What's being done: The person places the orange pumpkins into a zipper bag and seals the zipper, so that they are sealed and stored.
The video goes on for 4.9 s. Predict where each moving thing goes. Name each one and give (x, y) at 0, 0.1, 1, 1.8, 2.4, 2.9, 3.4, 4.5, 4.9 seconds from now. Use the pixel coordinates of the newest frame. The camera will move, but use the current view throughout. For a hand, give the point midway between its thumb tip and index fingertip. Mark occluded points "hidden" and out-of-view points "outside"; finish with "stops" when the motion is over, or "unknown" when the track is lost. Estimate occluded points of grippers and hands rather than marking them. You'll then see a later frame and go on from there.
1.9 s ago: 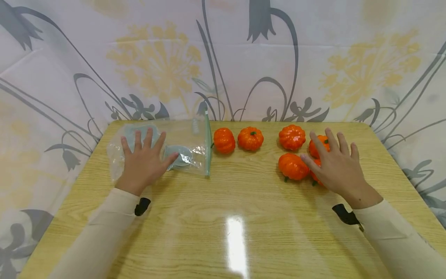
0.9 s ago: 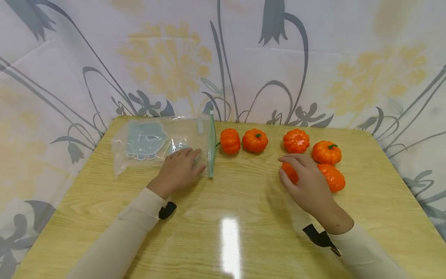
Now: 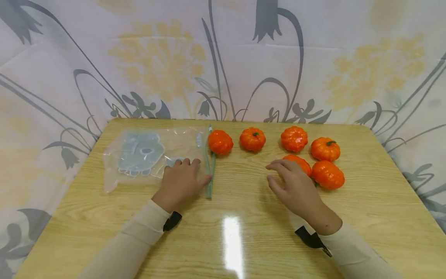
small orange pumpkin: (220, 143) (220, 143) (220, 143) (220, 143) (221, 140) (227, 142) (233, 151) (238, 166) (239, 165)
left hand: (207, 169) (208, 171) (213, 175) (215, 178) (214, 177) stops
right hand: (268, 172) (265, 172) (234, 158) (228, 150) (218, 140) (221, 140) (228, 148) (237, 158) (238, 157)

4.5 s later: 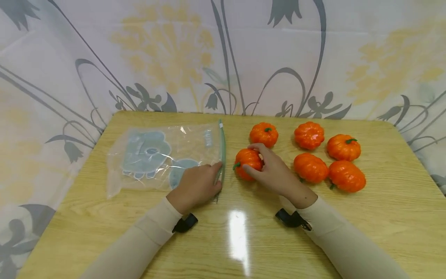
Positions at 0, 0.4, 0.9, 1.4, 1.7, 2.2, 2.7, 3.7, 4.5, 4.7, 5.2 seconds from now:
clear zipper bag with blue print: (169, 158) (170, 159) (172, 157) (170, 156) (173, 156) (174, 154) (174, 152) (181, 150) (186, 151) stops
small orange pumpkin: (248, 164) (249, 163) (249, 163) (248, 162) (249, 162) (249, 162) (249, 162) (248, 155) (244, 153) stops
left hand: (223, 172) (222, 173) (222, 171) (221, 171) (223, 171) (222, 165) (223, 168) (229, 165) (230, 161) (230, 159) (230, 156)
right hand: (247, 156) (248, 155) (248, 155) (247, 154) (247, 154) (247, 154) (248, 152) (253, 145) stops

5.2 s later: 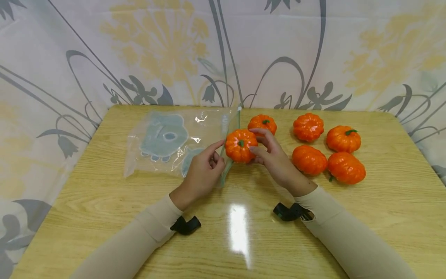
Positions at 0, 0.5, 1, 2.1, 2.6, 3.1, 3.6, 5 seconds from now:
clear zipper bag with blue print: (183, 145) (184, 146) (186, 148) (186, 153) stops
small orange pumpkin: (241, 146) (240, 148) (239, 150) (235, 151) (232, 153) (231, 155) stops
left hand: (227, 150) (230, 151) (235, 154) stops
right hand: (251, 138) (248, 142) (246, 144) (246, 148) (245, 150) (243, 151) (242, 153) (240, 154)

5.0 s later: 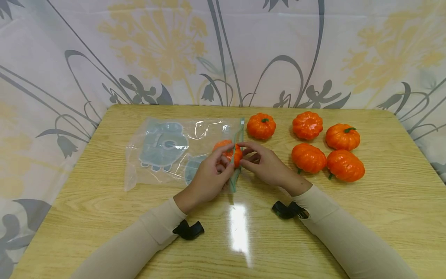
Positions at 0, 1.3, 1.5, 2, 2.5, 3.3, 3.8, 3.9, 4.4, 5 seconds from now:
small orange pumpkin: (261, 126) (261, 126) (261, 126) (261, 126) (261, 126) (259, 128) (259, 130) (259, 132) (259, 140) (257, 146)
right hand: (239, 153) (255, 138) (262, 132) (269, 128) (264, 133) (257, 127) (257, 130) (257, 131) (257, 139) (255, 146)

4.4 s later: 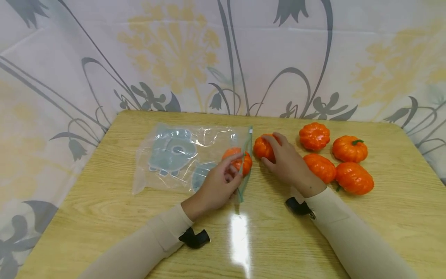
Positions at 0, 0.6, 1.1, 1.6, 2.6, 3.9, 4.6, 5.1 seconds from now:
small orange pumpkin: (267, 148) (264, 154) (265, 154) (265, 154) (263, 153) (258, 152) (253, 153) (250, 154)
right hand: (264, 148) (262, 154) (262, 154) (261, 154) (261, 151) (259, 151) (255, 153) (255, 153)

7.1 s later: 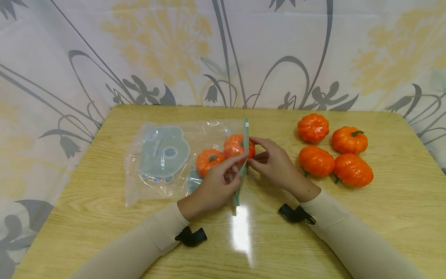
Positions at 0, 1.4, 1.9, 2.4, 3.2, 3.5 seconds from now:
right hand: (250, 149) (250, 149) (254, 146) (261, 143) (258, 145) (257, 152)

